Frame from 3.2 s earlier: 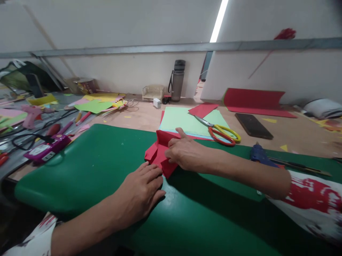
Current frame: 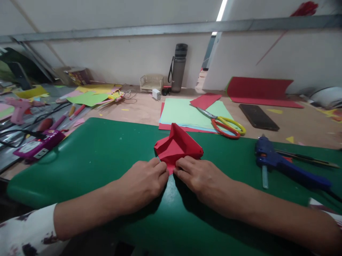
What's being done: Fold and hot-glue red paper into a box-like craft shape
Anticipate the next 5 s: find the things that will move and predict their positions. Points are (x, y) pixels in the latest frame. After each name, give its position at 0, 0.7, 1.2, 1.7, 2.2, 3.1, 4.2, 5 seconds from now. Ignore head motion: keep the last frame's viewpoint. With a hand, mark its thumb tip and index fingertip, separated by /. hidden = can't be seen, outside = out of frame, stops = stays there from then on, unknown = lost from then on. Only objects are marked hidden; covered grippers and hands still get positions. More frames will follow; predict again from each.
left hand: (164, 180)/(164, 180) (166, 173)/(163, 178) (162, 175)/(163, 178) (163, 174)/(163, 175) (166, 181)/(165, 175) (165, 183)/(165, 178) (169, 187)/(166, 175) (168, 187)/(167, 175)
right hand: (187, 178)/(177, 180) (176, 171)/(177, 175) (175, 168)/(176, 176) (177, 167)/(179, 174) (175, 166)/(179, 174) (186, 188)/(176, 182) (186, 186)/(171, 176) (193, 186)/(176, 175)

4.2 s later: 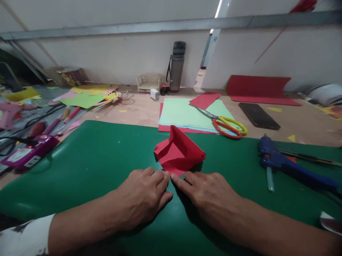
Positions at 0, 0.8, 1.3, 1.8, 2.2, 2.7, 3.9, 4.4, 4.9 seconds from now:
folded red paper craft: (177, 152) (178, 153) (178, 155) (178, 154) (179, 154) (204, 141) (236, 144) (224, 148) (230, 153)
left hand: (172, 194)/(168, 180) (171, 193)/(169, 180) (173, 195)/(164, 190) (169, 193)/(168, 183) (156, 176)/(161, 171) (203, 170)/(203, 134) (221, 143)/(217, 142) (217, 157)/(201, 154) (215, 149)/(215, 152)
right hand: (190, 191)/(174, 181) (197, 191)/(179, 180) (187, 190)/(181, 190) (190, 192)/(178, 183) (187, 180)/(170, 171) (220, 130)/(216, 138) (229, 132)/(226, 134) (223, 143)/(221, 145) (229, 145)/(222, 145)

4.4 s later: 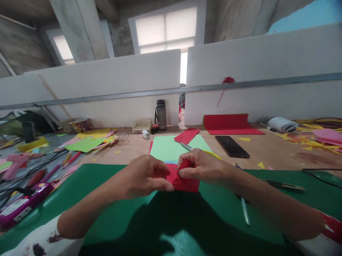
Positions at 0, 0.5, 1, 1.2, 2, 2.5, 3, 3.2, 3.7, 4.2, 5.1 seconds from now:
folded red paper craft: (182, 180) (186, 184) (181, 185) (169, 196) (168, 199) (171, 204) (178, 204) (177, 203) (178, 201) (177, 206) (182, 214)
left hand: (174, 188)/(167, 187) (176, 182)/(178, 184) (180, 178)/(175, 190) (183, 184)/(175, 194) (178, 182)/(174, 184) (181, 183)/(175, 184) (187, 188)/(186, 191) (177, 183)/(176, 169) (179, 180)/(182, 182) (179, 186)/(183, 186) (180, 190)/(191, 186)
right hand: (181, 176)/(183, 178) (182, 178)/(180, 178) (181, 177)/(182, 178) (177, 181)/(180, 181) (180, 189)/(174, 177) (194, 196)/(196, 197) (187, 199)/(181, 175) (187, 199)/(180, 181) (194, 194)/(186, 179) (194, 207)/(183, 190) (199, 201)/(185, 196)

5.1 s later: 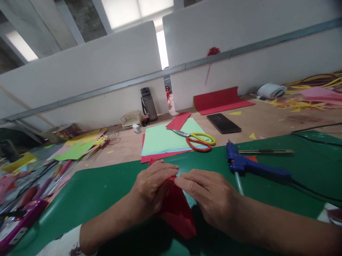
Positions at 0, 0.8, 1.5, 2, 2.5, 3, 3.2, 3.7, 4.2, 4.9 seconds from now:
folded red paper craft: (174, 206) (163, 223) (166, 224) (162, 206) (153, 198) (156, 193) (156, 195) (154, 193) (152, 201) (154, 204)
left hand: (170, 180)/(182, 174) (177, 184)/(195, 180) (170, 187)/(172, 151) (156, 164)/(170, 156) (159, 170)/(166, 166) (156, 165)/(162, 166) (157, 169)/(165, 168) (147, 161)/(150, 163) (155, 167)/(162, 169) (155, 172)/(162, 170)
right hand: (190, 189)/(175, 187) (186, 180)/(180, 189) (177, 178)/(171, 182) (176, 171)/(175, 175) (163, 167)/(162, 171) (165, 164)/(164, 171) (162, 166)/(163, 175) (163, 164)/(162, 173) (163, 168)/(162, 175) (164, 170)/(162, 179)

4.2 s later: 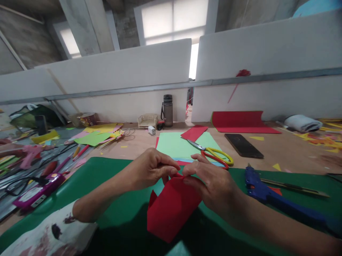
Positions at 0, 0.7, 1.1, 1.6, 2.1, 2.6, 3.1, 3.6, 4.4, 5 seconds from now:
folded red paper craft: (173, 205) (174, 209) (175, 214) (173, 217) (176, 218) (180, 219) (185, 218) (183, 211) (181, 202) (185, 197)
left hand: (179, 172)/(184, 176) (178, 177)/(183, 177) (179, 175)/(177, 183) (178, 176)/(178, 186) (177, 180)/(183, 188) (179, 180)/(181, 189) (178, 178)/(185, 184) (187, 184)/(189, 182) (181, 173)/(186, 176) (182, 170)/(183, 172)
right hand: (186, 176)/(185, 181) (186, 177)/(184, 185) (185, 177)/(183, 185) (182, 179)/(179, 186) (187, 178)/(186, 186) (185, 180)/(189, 187) (185, 176)/(188, 180) (189, 173)/(189, 179) (188, 171)/(190, 177) (190, 169)/(188, 176)

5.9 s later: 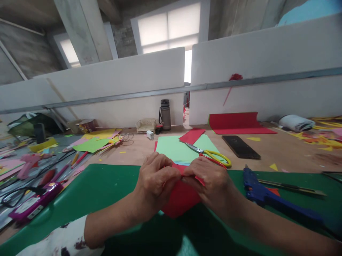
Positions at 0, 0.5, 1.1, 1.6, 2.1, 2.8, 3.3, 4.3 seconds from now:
folded red paper craft: (180, 193) (179, 200) (178, 199) (179, 198) (179, 190) (178, 191) (178, 198) (176, 207)
left hand: (178, 172)/(180, 177) (177, 176)/(185, 175) (180, 177)/(182, 180) (175, 171)/(172, 170) (177, 173)/(179, 178) (178, 175)/(177, 180) (175, 174)/(171, 176) (175, 176)/(177, 183)
right hand: (185, 173)/(186, 183) (185, 174)/(182, 183) (182, 175)/(183, 181) (187, 169)/(187, 178) (188, 171)/(181, 178) (189, 172)/(184, 181) (188, 172)/(183, 183) (189, 177)/(182, 184)

